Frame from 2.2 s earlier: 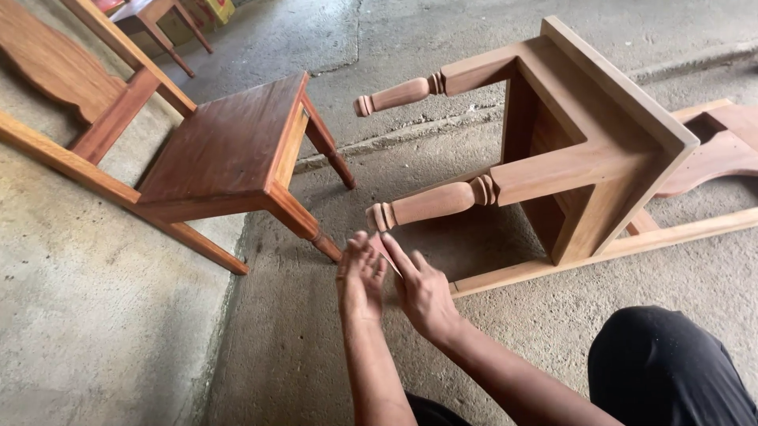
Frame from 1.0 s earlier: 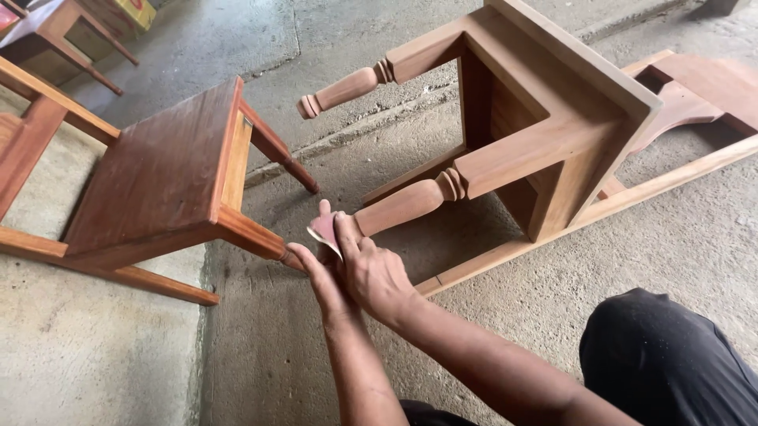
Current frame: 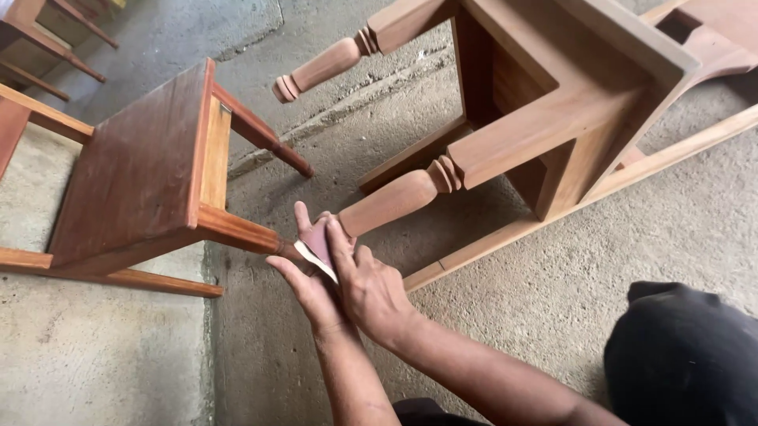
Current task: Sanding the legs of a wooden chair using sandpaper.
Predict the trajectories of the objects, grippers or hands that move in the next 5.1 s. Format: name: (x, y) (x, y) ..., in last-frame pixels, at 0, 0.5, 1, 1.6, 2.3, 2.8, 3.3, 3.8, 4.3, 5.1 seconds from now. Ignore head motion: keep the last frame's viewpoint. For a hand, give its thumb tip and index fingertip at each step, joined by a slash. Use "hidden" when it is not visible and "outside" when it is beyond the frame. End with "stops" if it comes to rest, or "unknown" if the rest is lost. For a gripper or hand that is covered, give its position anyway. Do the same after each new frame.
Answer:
folded reddish sandpaper: (315, 247) (313, 245) (317, 231) (329, 239) (319, 225) (323, 248) (321, 275) (306, 222) (304, 233) (313, 247)
left hand: (259, 263)/(301, 204) (262, 271)/(296, 216) (265, 276)/(302, 215) (270, 263)/(305, 207) (267, 269)/(305, 210) (268, 269)/(307, 212) (249, 275)/(306, 212) (274, 264)/(324, 216) (268, 272)/(314, 220) (266, 266)/(312, 210)
right hand: (343, 268)/(339, 217) (343, 274)/(342, 220) (336, 266)/(339, 209) (341, 256)/(344, 210) (339, 251)/(339, 202) (347, 257)/(336, 207) (347, 296)/(335, 245) (331, 250)/(328, 200) (325, 255)/(331, 210) (326, 252)/(327, 210)

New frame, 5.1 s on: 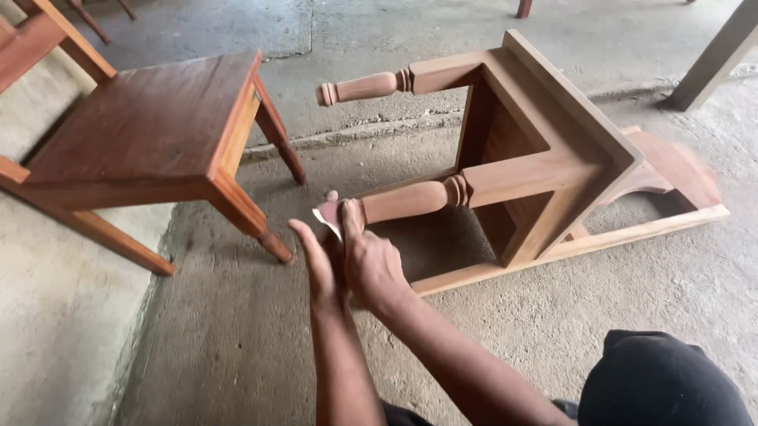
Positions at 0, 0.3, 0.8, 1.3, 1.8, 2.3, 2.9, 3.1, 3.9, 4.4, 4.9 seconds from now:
folded reddish sandpaper: (329, 218) (328, 218) (328, 224) (326, 196) (331, 230) (333, 233) (335, 242) (330, 230) (331, 225) (360, 263) (331, 231)
right hand: (340, 225)/(351, 189) (333, 224)/(346, 203) (347, 271)/(357, 202) (340, 226)/(351, 187) (342, 251)/(352, 210) (345, 251)/(350, 210) (344, 253)/(347, 213) (342, 246)/(348, 207) (344, 243)/(346, 208) (364, 274)/(365, 241) (342, 251)/(348, 209)

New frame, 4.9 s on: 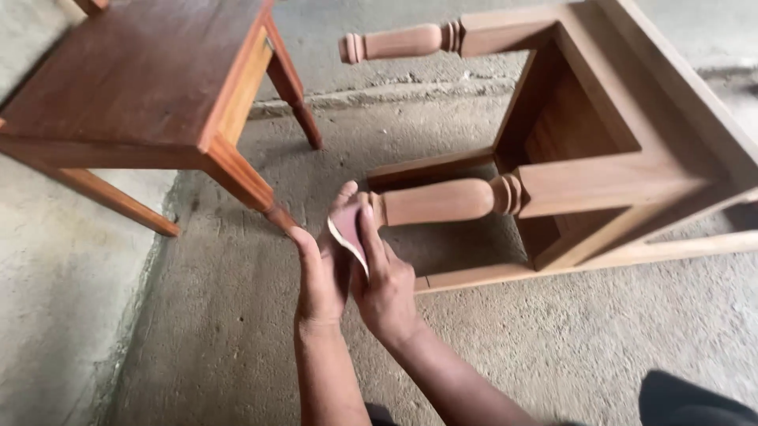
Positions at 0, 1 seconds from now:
folded reddish sandpaper: (347, 233) (368, 230)
left hand: (287, 235)/(350, 191) (301, 218)/(358, 188)
right hand: (358, 256)/(372, 209) (368, 243)/(391, 190)

